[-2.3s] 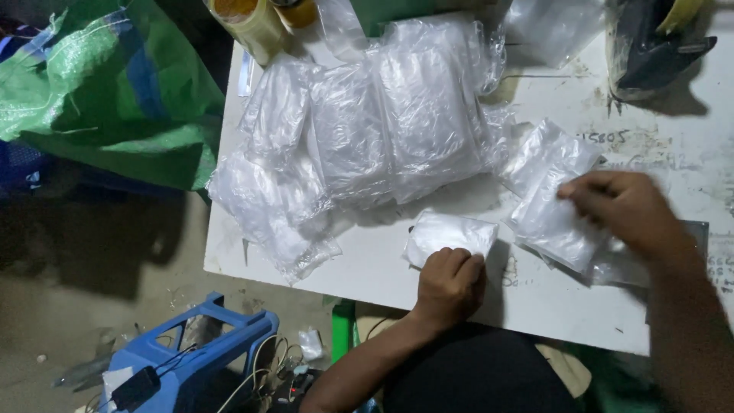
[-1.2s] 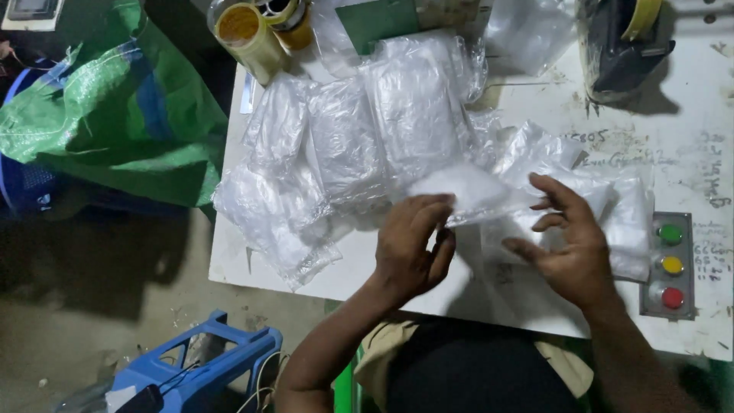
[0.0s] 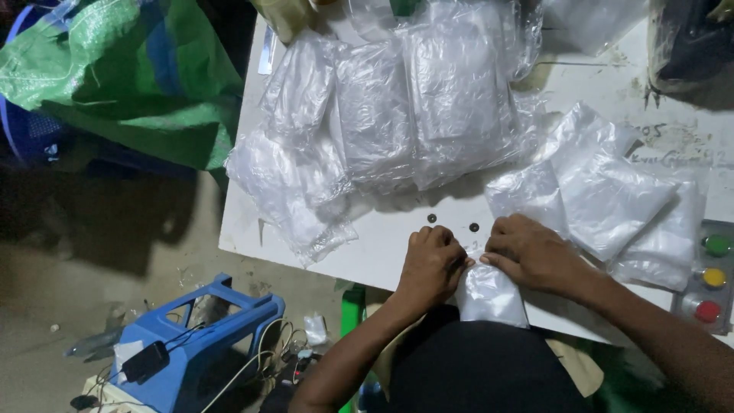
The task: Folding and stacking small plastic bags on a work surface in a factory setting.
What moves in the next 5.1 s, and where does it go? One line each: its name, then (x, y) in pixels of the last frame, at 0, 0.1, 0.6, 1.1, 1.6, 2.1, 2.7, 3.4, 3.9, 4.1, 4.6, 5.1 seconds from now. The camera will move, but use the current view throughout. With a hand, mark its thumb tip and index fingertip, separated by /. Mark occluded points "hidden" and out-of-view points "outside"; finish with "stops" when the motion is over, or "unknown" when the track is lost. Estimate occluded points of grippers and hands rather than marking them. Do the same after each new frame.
small clear plastic bag packet: (491, 294) (491, 293) (431, 251) (450, 249) (470, 232) (586, 213) (602, 195) stops
small clear plastic bag packet: hidden hidden hidden hidden hidden hidden (501, 245) (470, 284) (460, 292) (454, 297) (430, 229) (457, 227)
left hand: (469, 260)/(460, 258) (471, 261)/(462, 257) (421, 258)/(417, 257) (448, 257)/(441, 255) (491, 256)/(488, 257) (452, 196)/(474, 175) (473, 211)/(478, 216) (450, 254)/(447, 244) (456, 267)/(447, 264) (454, 273)/(447, 274) (431, 248)/(425, 244) (474, 244)/(469, 244)
right hand: (484, 257)/(493, 258) (482, 258)/(491, 259) outside outside/(726, 78) (493, 248)/(499, 259) (583, 228)/(599, 213) (511, 255)/(517, 218) (471, 247)/(464, 237) (468, 262)/(473, 263) (482, 262)/(486, 259) outside/(725, 24) (693, 128)/(688, 135)

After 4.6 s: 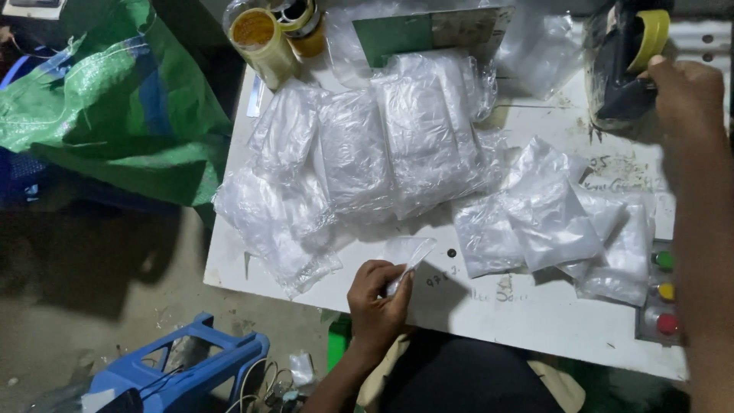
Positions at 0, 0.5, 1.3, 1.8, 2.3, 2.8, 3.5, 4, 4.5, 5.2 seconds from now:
small clear plastic bag packet: (407, 255) (433, 253) (535, 255) (537, 230) hidden hidden hidden hidden hidden hidden
bunch of folded plastic bag packets: (611, 244) (611, 244) (611, 244) (626, 228) (687, 226) (690, 237) (559, 302) outside hidden hidden
small clear plastic bag packet: (548, 161) (548, 161) (548, 161) (548, 161) (548, 161) (548, 161) (548, 161) (548, 161) (548, 161) (711, 263)
left hand: (409, 272)/(404, 269) (449, 268)/(445, 268) (448, 250)/(444, 233) (535, 228)/(481, 202) (580, 224)/(508, 190) (600, 255)/(548, 210) (504, 331)/(492, 291) (549, 302)/(543, 274) (527, 301)/(523, 286) (354, 224)/(358, 196)
right hand: (664, 55)/(645, 75) (633, 159)/(630, 166) (550, 264)/(567, 250) (575, 230)/(615, 196) (575, 243)/(618, 235) (574, 262)/(590, 238) (502, 336)/(506, 314) outside outside (730, 288)/outside

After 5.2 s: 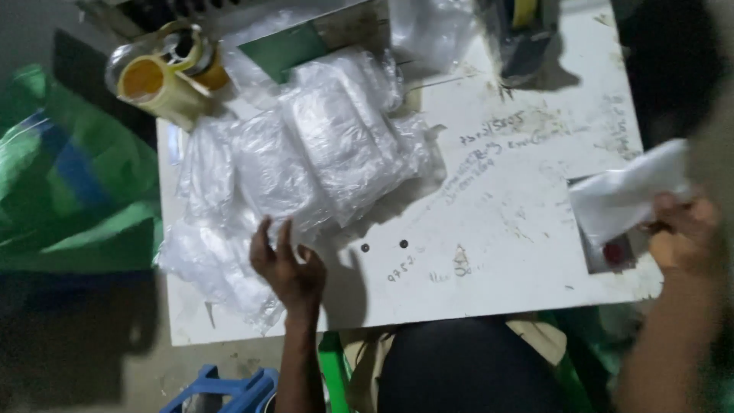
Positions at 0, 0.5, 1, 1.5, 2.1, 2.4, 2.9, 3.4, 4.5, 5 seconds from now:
small clear plastic bag packet: (275, 172) (302, 196) (459, 248) (454, 237) (507, 209) (479, 227) (435, 259) (443, 274) (408, 238) (425, 228)
left hand: (297, 248)/(288, 222) (316, 242)/(318, 233) (417, 209)/(421, 205) (393, 274)/(383, 256) (389, 258)/(381, 246) (453, 233)/(440, 215) (410, 249)/(400, 233) (427, 260)/(419, 245) (402, 256)/(396, 253) (435, 245)/(431, 241)
right hand: (656, 208)/(668, 185) (663, 235)/(660, 233) (464, 265)/(485, 234) (490, 255)/(482, 228) (535, 210)/(551, 187) (495, 240)/(503, 221) (461, 241)/(455, 235) (437, 238)/(429, 230) (547, 6)/(540, 23) (500, 162)/(497, 171)

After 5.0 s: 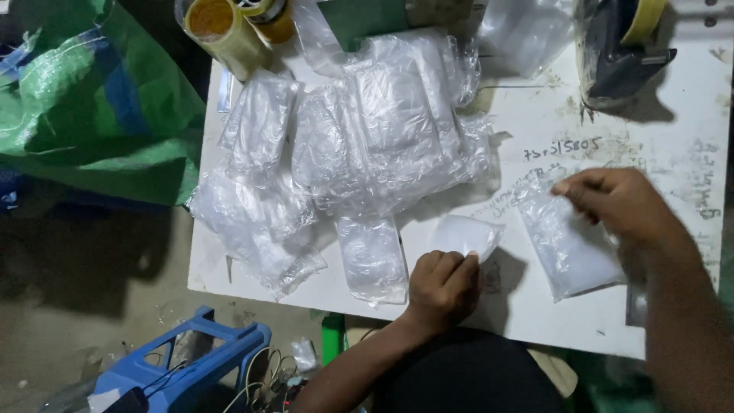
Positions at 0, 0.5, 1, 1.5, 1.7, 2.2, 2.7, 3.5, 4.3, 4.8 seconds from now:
small clear plastic bag packet: (467, 239) (482, 279) (517, 206) (517, 206) (517, 206) (517, 206) (517, 206) (517, 206) (509, 214) (441, 252)
small clear plastic bag packet: (570, 243) (570, 243) (570, 243) (570, 243) (570, 243) (570, 243) (570, 243) (570, 243) (570, 243) (560, 259)
small clear plastic bag packet: (373, 259) (373, 259) (380, 266) (450, 283) (457, 287) (459, 302) (440, 292) (421, 252) (508, 211) (440, 249)
left hand: (476, 260)/(473, 256) (459, 270)/(465, 265) (368, 284)/(367, 277) (414, 267)/(414, 252) (441, 261)/(431, 240) (448, 273)/(442, 265) (433, 279)/(428, 279) (431, 275)/(424, 264) (495, 220)/(481, 208) (435, 246)/(409, 225)
right hand: (562, 188)/(555, 196) (487, 281)/(482, 251) (492, 256)/(486, 234) (485, 286)/(487, 263) (469, 260)/(463, 236) (464, 270)/(467, 266) (512, 236)/(503, 233) (612, 120)/(612, 126) (515, 218)/(540, 187) (556, 260)/(588, 244)

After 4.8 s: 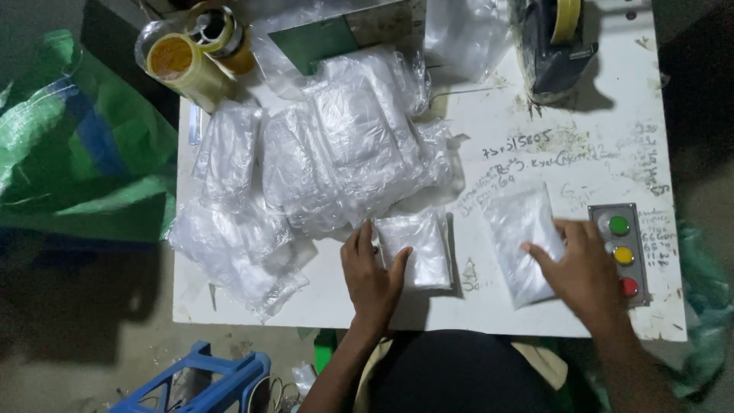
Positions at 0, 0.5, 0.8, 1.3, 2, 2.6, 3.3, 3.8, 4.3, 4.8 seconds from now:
small clear plastic bag packet: (524, 244) (512, 279) (517, 299) (520, 274) (522, 276) (527, 291) (484, 215) (501, 211) (481, 286) (408, 262)
left hand: (406, 247)/(378, 229) (493, 260)/(493, 241) (499, 274)/(503, 258) (502, 266)/(505, 257) (503, 247)/(500, 242) (512, 265)/(502, 264) (477, 231)/(472, 229) (496, 229)/(490, 222) (463, 256)/(465, 253) (423, 264)/(403, 252)
right hand: (522, 246)/(552, 228) (507, 249)/(504, 245) (530, 272)/(517, 261) (530, 286)/(516, 270) (518, 251)/(517, 244) (523, 272)/(527, 269) (585, 18)/(569, 36) (556, 151)/(551, 165) (491, 268)/(486, 246) (421, 279)/(432, 233)

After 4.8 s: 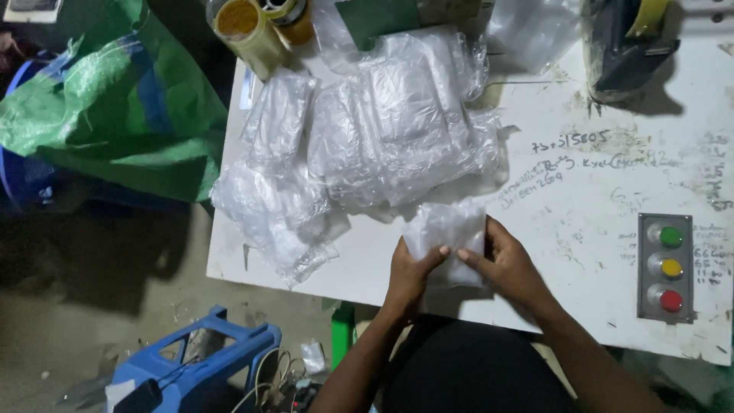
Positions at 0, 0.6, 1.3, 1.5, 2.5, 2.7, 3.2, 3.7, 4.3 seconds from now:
small clear plastic bag packet: (445, 243) (733, 318) hidden hidden hidden hidden hidden hidden hidden
small clear plastic bag packet: (447, 241) outside hidden hidden hidden hidden hidden hidden hidden
small clear plastic bag packet: (445, 243) (733, 318) hidden hidden hidden hidden hidden hidden hidden
small clear plastic bag packet: (413, 98) (413, 98) (413, 98) (432, 131) (492, 288) (488, 289) (475, 272) (427, 237) (446, 234)
left hand: (459, 248)/(437, 237) (507, 257)/(504, 249) (393, 170)/(397, 151) (421, 169)/(420, 165) (482, 254)/(479, 243) (479, 265)/(473, 258) (464, 254)/(458, 257) (421, 252)/(420, 242) (469, 251)/(466, 253)
right hand: (453, 264)/(468, 222) (714, 321)/outside unknown

